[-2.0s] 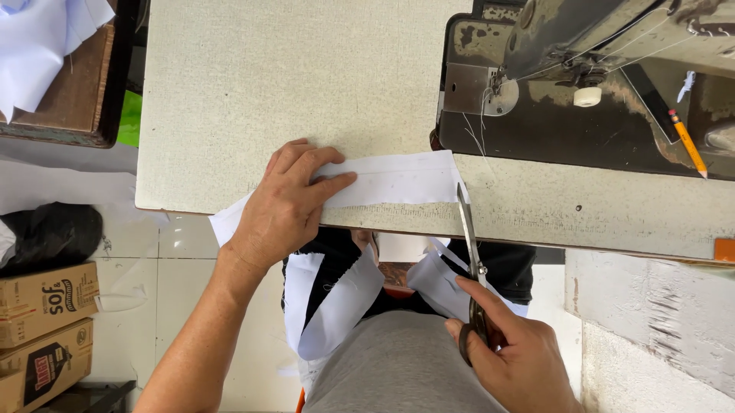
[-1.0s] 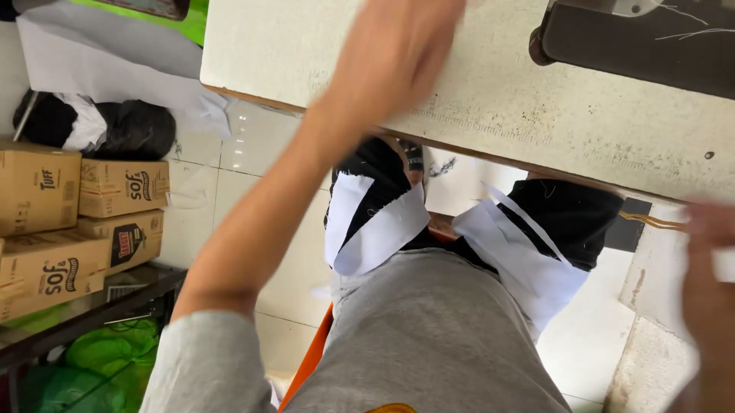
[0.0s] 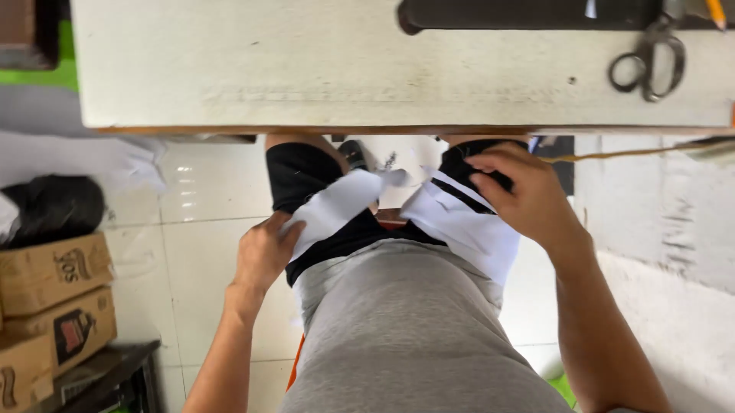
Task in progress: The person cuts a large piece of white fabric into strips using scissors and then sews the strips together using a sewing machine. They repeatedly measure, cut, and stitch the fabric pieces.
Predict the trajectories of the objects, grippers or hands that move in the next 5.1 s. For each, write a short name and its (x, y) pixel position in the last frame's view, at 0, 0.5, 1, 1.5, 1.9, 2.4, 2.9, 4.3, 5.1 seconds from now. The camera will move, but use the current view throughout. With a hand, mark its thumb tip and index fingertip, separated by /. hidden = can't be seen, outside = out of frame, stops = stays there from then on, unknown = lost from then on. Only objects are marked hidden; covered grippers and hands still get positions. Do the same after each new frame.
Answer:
metal scissors with dark handles: (659, 34) (659, 34) (659, 34) (659, 34) (659, 34) (659, 34) (659, 34) (453, 147) (451, 134)
narrow white fabric strip: hidden hidden outside (302, 145) (284, 177) (293, 169) stops
wide white fabric strip with frayed edge: (327, 212) (338, 201) (345, 204) (290, 218) (290, 218) (285, 200) (305, 46) (269, 26) (250, 40)
left hand: (301, 228)/(290, 224) (331, 221)/(317, 205) (338, 204)/(331, 183) (275, 161)/(283, 123) (240, 204)/(241, 173) (229, 213)/(236, 190) outside (378, 53)/(387, 13) (378, 66)/(385, 30)
right hand: (473, 181)/(466, 167) (456, 229)/(452, 211) outside (394, 154)/(374, 162) (354, 173)/(339, 165) (344, 189)/(330, 179) (474, 92)/(453, 56) (473, 190)/(449, 160) (457, 193)/(465, 145)

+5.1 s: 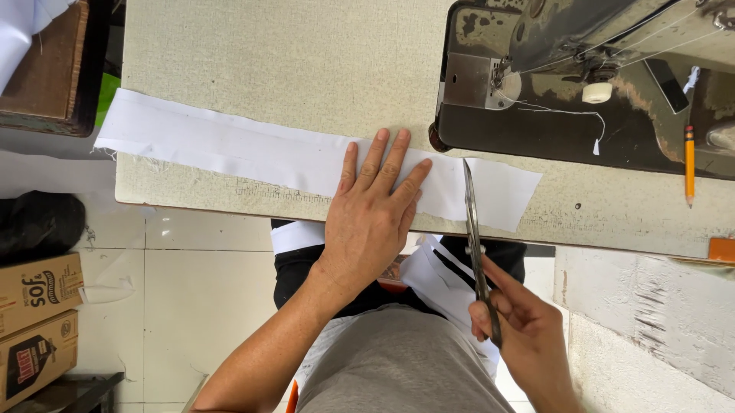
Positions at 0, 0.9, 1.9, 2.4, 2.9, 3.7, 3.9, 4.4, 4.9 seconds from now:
metal scissors with dark handles: (475, 252) (511, 259) (457, 257) (449, 244) (456, 254) (452, 236) (519, 259) (646, 176) (654, 150)
wide white fabric strip with frayed edge: (304, 158) (304, 165) (318, 202) (319, 203) (325, 202) (326, 207) (271, 135) (362, 138) (350, 134)
squarish white fabric offcut: (505, 195) (545, 201) (574, 207) (574, 207) (574, 207) (574, 207) (574, 207) (698, 214) (677, 220)
small thin white fabric scrap: hidden hidden hidden hidden (448, 179) (448, 179) (505, 198) (596, 217) (629, 215)
left hand: (417, 189)/(428, 161) (283, 135)/(261, 116) (359, 198)/(387, 172) (346, 204)/(384, 185) (352, 206)/(385, 188) (346, 218)/(386, 192) (294, 124)/(313, 78) (411, 206)/(399, 93) (316, 85)/(303, 49)
right hand: (476, 307)/(484, 257) (516, 305)/(513, 261) (497, 293)/(448, 259) (461, 298)/(453, 244) (465, 309)/(467, 256) (457, 288)/(459, 237) (530, 321)/(526, 269) (617, 214)/(648, 181) (502, 217)/(510, 186)

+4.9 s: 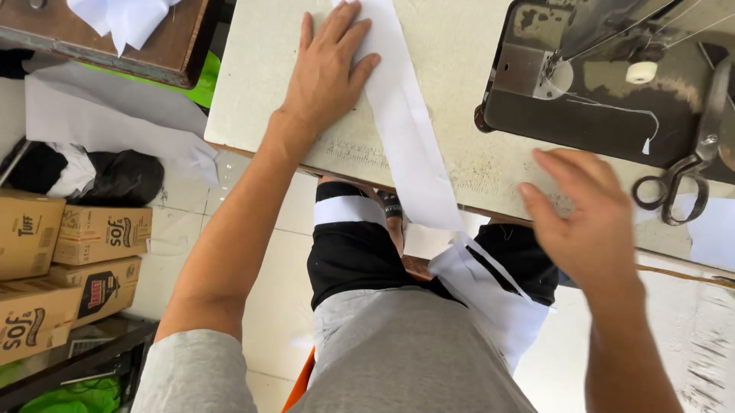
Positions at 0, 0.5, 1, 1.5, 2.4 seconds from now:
wide white fabric strip with frayed edge: (397, 103) (487, 135) (498, 142) (492, 142) (393, 62)
left hand: (375, 58)/(369, 26) (481, 181)/(493, 132) (493, 153)/(506, 115) (488, 144)/(496, 117) (405, 50)/(429, 28)
right hand: (528, 188)/(539, 158) (545, 92)/(560, 77) (574, 89)/(603, 93) (571, 70)/(622, 46) (587, 67)/(618, 65)

